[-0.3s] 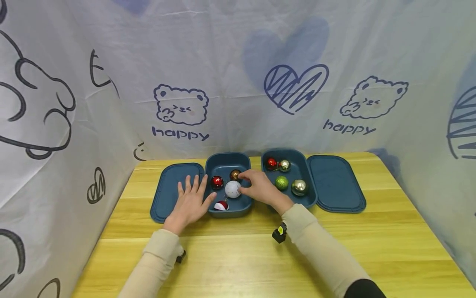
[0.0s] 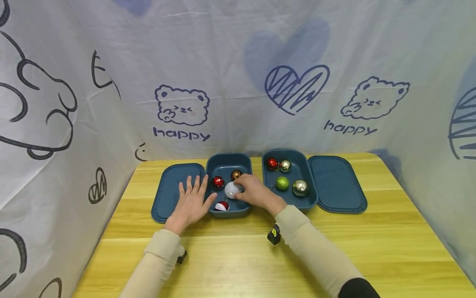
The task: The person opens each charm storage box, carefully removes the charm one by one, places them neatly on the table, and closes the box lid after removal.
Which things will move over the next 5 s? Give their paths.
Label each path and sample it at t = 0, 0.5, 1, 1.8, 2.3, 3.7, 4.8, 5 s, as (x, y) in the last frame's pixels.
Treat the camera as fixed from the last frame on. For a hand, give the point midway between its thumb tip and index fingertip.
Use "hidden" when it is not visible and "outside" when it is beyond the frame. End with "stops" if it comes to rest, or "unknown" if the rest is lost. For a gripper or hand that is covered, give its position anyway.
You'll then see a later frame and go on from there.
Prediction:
white speckled ball ornament: (232, 190) (224, 192) (223, 192) (224, 190) (229, 188) (249, 220) (252, 235) (252, 236)
right hand: (233, 188) (226, 185) (222, 188) (223, 187) (228, 186) (248, 216) (249, 230) (249, 231)

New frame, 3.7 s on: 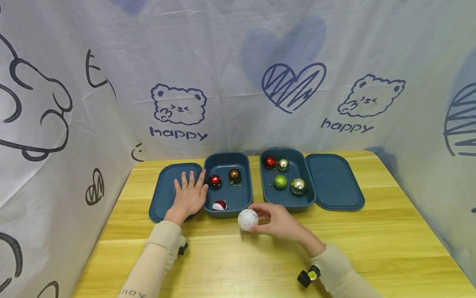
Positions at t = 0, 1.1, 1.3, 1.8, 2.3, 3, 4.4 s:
white speckled ball ornament: (248, 219) (250, 234) stops
right hand: (246, 215) (248, 229) (247, 230) (247, 230) (250, 217) (233, 189) (221, 199)

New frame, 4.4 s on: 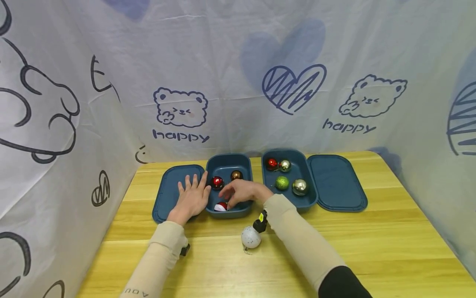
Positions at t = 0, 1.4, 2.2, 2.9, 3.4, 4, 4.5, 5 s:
red and white striped ball ornament: (221, 207) (219, 206) (230, 200) (254, 202) (269, 216) (280, 228) (281, 234) (281, 235)
right hand: (223, 200) (220, 203) (230, 198) (253, 200) (268, 212) (277, 225) (279, 229) (278, 230)

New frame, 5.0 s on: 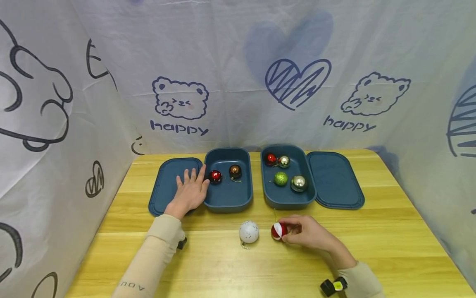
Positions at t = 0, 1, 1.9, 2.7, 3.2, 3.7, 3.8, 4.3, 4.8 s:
right hand: (277, 226) (276, 226) (263, 196) (234, 175) (225, 173) (222, 171) (221, 172) (217, 175) (216, 176)

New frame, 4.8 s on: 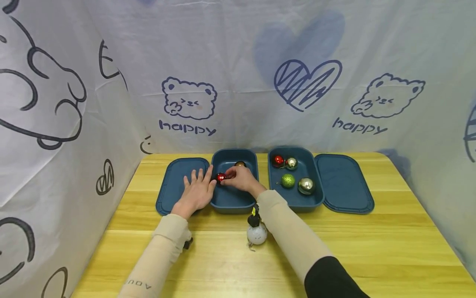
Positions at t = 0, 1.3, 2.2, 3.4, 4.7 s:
red polka-dot ball ornament: (222, 178) (228, 172) (249, 179) (304, 204) (316, 232)
right hand: (222, 177) (229, 171) (249, 177) (303, 202) (313, 227)

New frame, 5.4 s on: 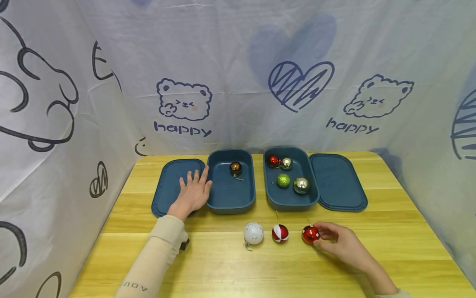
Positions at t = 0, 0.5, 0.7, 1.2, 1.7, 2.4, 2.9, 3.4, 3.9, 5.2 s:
red polka-dot ball ornament: (310, 235) (310, 234) (309, 233) (304, 222) (304, 222) (304, 222) (304, 222) (304, 222) hidden hidden
right hand: (308, 228) (307, 228) (306, 229) (307, 228) (308, 222) (285, 188) (266, 170) (251, 165) (241, 162) (230, 162)

